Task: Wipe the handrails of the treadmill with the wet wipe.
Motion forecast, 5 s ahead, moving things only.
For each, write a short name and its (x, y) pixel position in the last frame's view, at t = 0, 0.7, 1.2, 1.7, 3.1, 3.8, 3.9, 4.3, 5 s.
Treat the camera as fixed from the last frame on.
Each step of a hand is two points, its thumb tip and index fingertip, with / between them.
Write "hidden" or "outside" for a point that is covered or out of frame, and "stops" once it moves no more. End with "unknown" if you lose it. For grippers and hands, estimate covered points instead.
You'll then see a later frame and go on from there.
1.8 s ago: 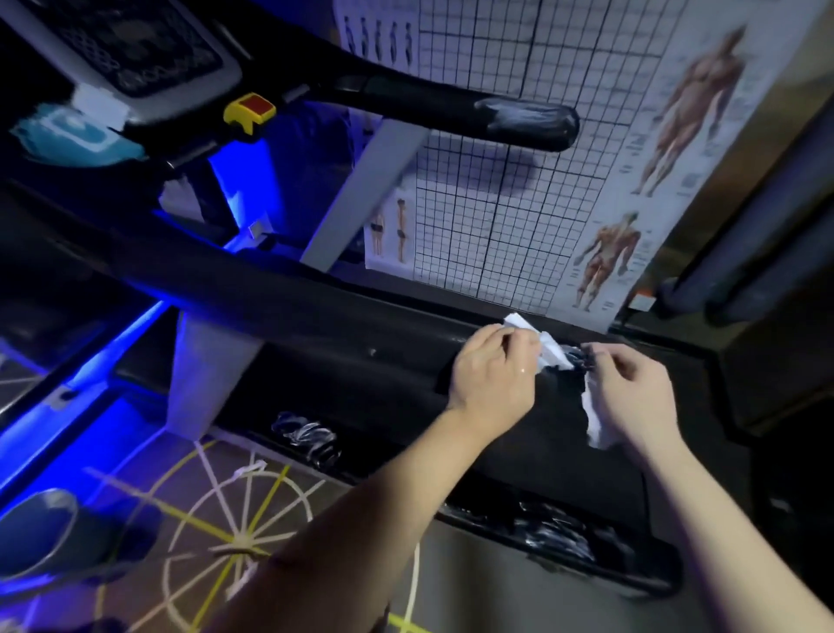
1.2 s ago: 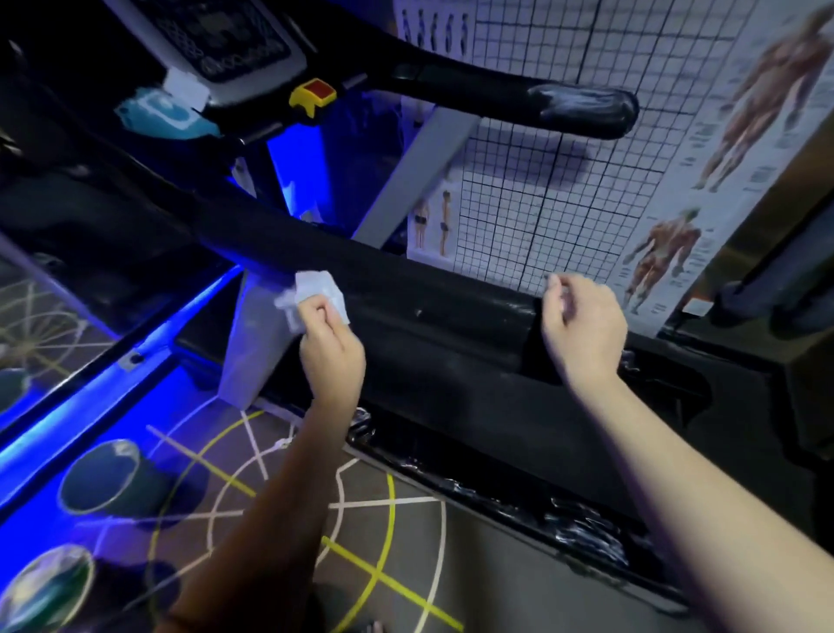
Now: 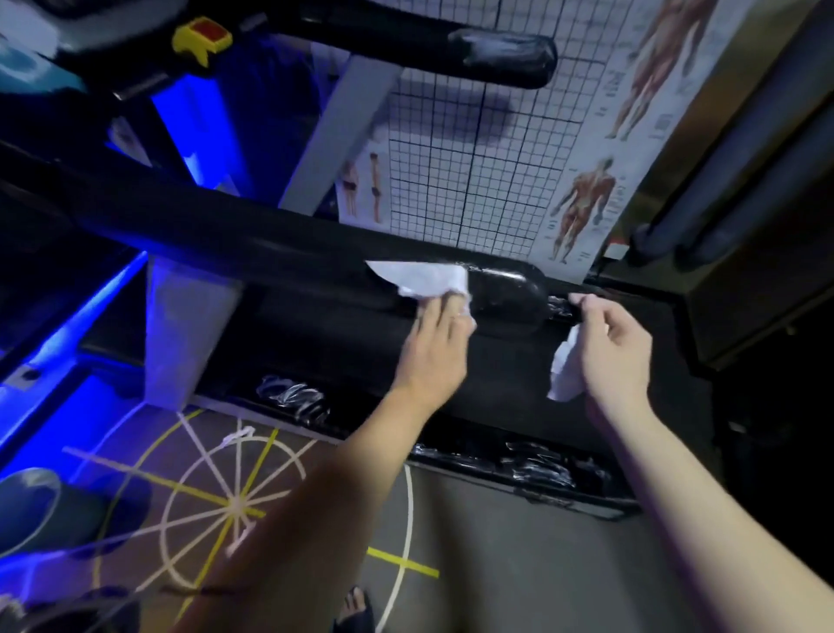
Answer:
white wet wipe: (424, 279) (445, 265) (547, 296) (560, 299) (492, 338) (661, 373) (647, 328) (535, 144) (423, 64)
white wet wipe: (567, 367) (565, 335) (627, 359) (608, 370) (617, 401) (725, 390) (700, 341) (593, 158) (472, 58)
left hand: (451, 330)/(455, 320) (464, 294)/(468, 292) (561, 328)/(553, 338) (564, 343)/(554, 345) (543, 350)/(530, 349) (638, 305)/(633, 318) (624, 269)/(622, 281) (523, 93)/(518, 104) (387, 29)/(384, 46)
right hand: (592, 296)/(567, 302) (585, 273)/(553, 284) (648, 285)/(618, 302) (629, 297)/(600, 306) (601, 332)/(613, 299) (662, 338)/(650, 313) (644, 288)/(642, 290) (547, 104)/(546, 113) (436, 43)/(440, 56)

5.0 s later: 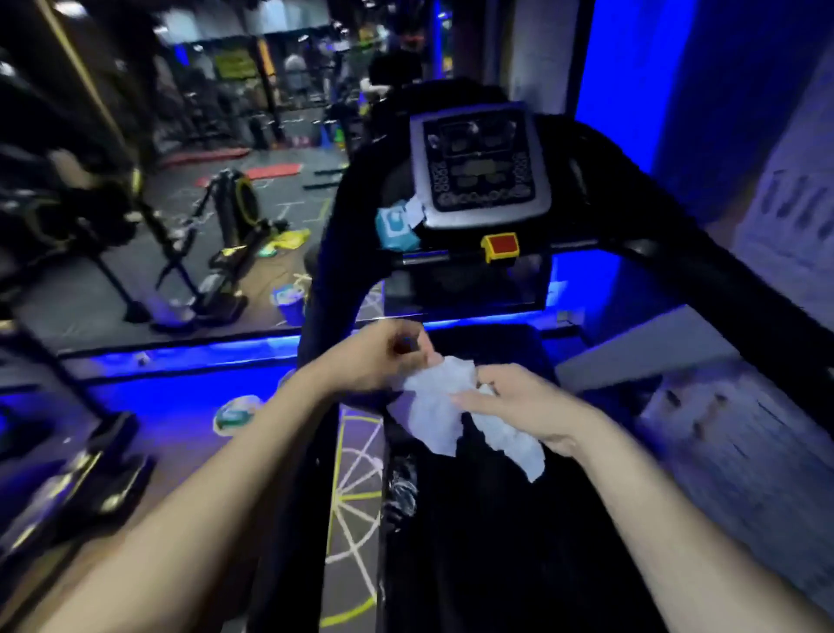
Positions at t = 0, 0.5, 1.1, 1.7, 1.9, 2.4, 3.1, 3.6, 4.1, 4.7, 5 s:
white wet wipe: (434, 402) (475, 357) (333, 334) (301, 326) (314, 351) (338, 351) (347, 320) (327, 289) (324, 275) (330, 260) (327, 244)
white wet wipe: (512, 441) (517, 374) (375, 332) (376, 298) (373, 286) (337, 321) (339, 301) (328, 243) (339, 196) (343, 198) (340, 228)
left hand: (433, 354)/(423, 363) (461, 316)/(471, 349) (332, 317)/(345, 329) (305, 320)/(300, 333) (329, 357)/(323, 358) (352, 358)/(343, 358) (353, 324)/(345, 318) (334, 292)/(323, 287) (330, 278)/(321, 270) (331, 261)/(322, 255) (329, 243)/(320, 241)
right hand: (452, 398)/(467, 410) (469, 328)/(462, 330) (376, 327)/(367, 317) (380, 299)/(362, 300) (376, 290)/(368, 280) (358, 319)/(342, 325) (360, 297)/(352, 309) (344, 243)/(329, 247) (351, 193)/(339, 193) (354, 197)/(341, 195) (353, 224)/(344, 223)

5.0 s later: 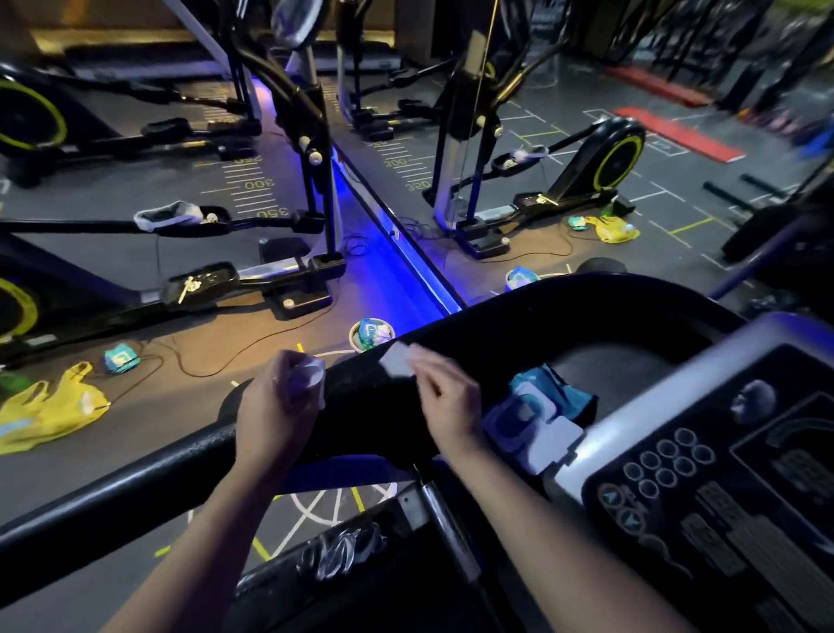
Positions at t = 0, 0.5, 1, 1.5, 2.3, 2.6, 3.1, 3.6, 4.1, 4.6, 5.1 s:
white wet wipe: (308, 380) (348, 374) (258, 419) (149, 482) (310, 411) (400, 414) (380, 413) (358, 412) hidden hidden hidden
white wet wipe: (399, 359) (403, 352) (381, 362) (410, 362) (456, 430) (465, 439) (409, 398) (376, 455) (382, 407) (366, 406) (370, 381)
left hand: (312, 381)/(306, 367) (351, 372)/(346, 362) (258, 428)/(259, 409) (142, 500)/(144, 475) (298, 443)/(309, 408) (409, 454)/(405, 408) (386, 439)/(385, 395) (363, 415)/(355, 430) (170, 469)/(172, 457) (174, 500)/(185, 438) (169, 489)/(187, 433)
right hand: (427, 368)/(414, 358) (425, 365)/(414, 354) (397, 390)/(386, 380) (421, 388)/(414, 366) (461, 443)/(458, 421) (476, 451)/(476, 434) (420, 414)/(426, 409) (385, 493)/(380, 442) (357, 450)/(389, 394) (337, 437)/(377, 383) (331, 417)/(376, 363)

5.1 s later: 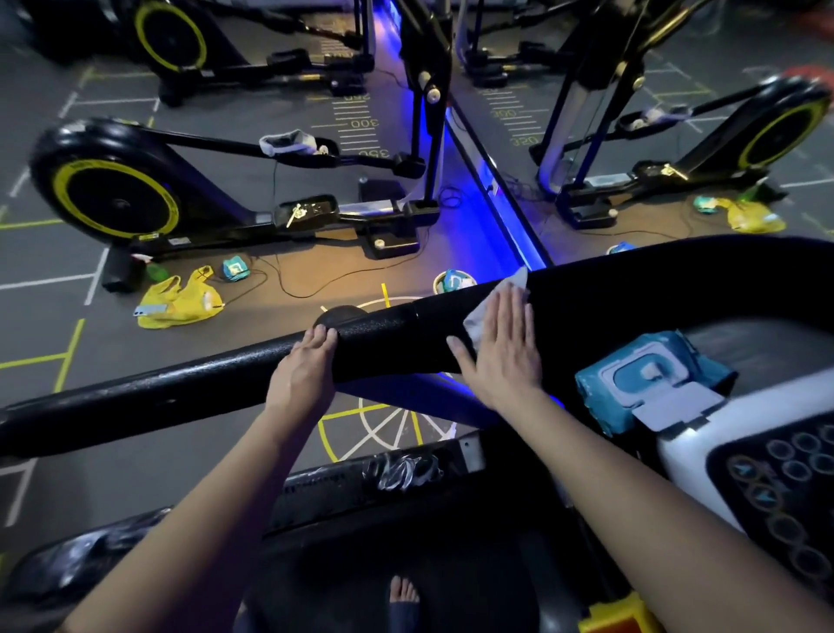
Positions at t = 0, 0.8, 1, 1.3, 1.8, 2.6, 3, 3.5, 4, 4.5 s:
white wet wipe: (495, 308) (278, 351) (293, 351) (233, 351) (263, 353) (185, 364) (132, 381) (145, 373) hidden hidden
left hand: (313, 362)/(328, 321) (66, 441)/(77, 413) outside/(22, 414) outside (32, 421)/(25, 404) (31, 420)/(8, 408) (31, 421)/outside (37, 418)/(13, 414) (39, 417)/(18, 412) (39, 417)/(21, 410)
right hand: (455, 333)/(503, 293) (277, 407)/(274, 347) (301, 385)/(290, 336) (250, 386)/(208, 360) (250, 409)/(260, 356) (224, 420)/(194, 360) (171, 433)/(118, 382) (136, 420)/(132, 378) unknown

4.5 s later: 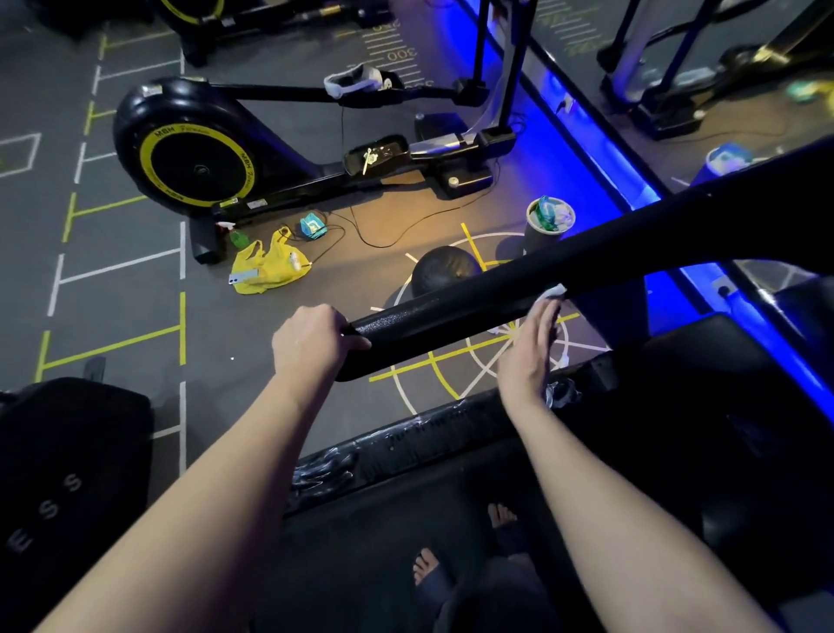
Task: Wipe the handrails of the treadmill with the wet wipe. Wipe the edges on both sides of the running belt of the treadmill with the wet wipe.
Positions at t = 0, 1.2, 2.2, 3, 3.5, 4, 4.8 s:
white wet wipe: hidden (338, 338) hidden hidden hidden outside hidden
white wet wipe: hidden hidden (416, 319) (599, 335) (741, 290) outside outside
left hand: (366, 340)/(342, 336) (339, 347)/(331, 344) (275, 366)/(287, 336) (463, 300)/(462, 276) (517, 259)/(514, 270) outside outside

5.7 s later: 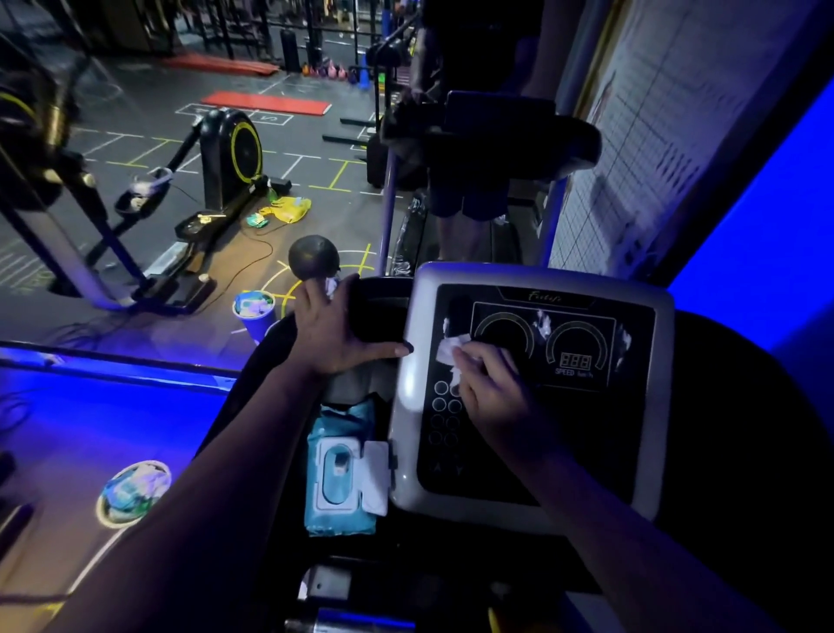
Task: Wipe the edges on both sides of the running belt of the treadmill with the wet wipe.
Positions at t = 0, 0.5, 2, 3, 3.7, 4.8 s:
white wet wipe: (453, 352) (447, 363) (551, 363) (535, 350) (566, 313) (530, 382)
left hand: (408, 349)/(355, 276) (404, 352)/(354, 275) (413, 345)/(356, 273) (418, 319)/(393, 299) stops
right hand: (464, 366)/(456, 349) (464, 375)/(448, 367) (556, 372)/(549, 351) (547, 368)/(531, 355) (580, 338)/(574, 316) (547, 390)/(532, 383)

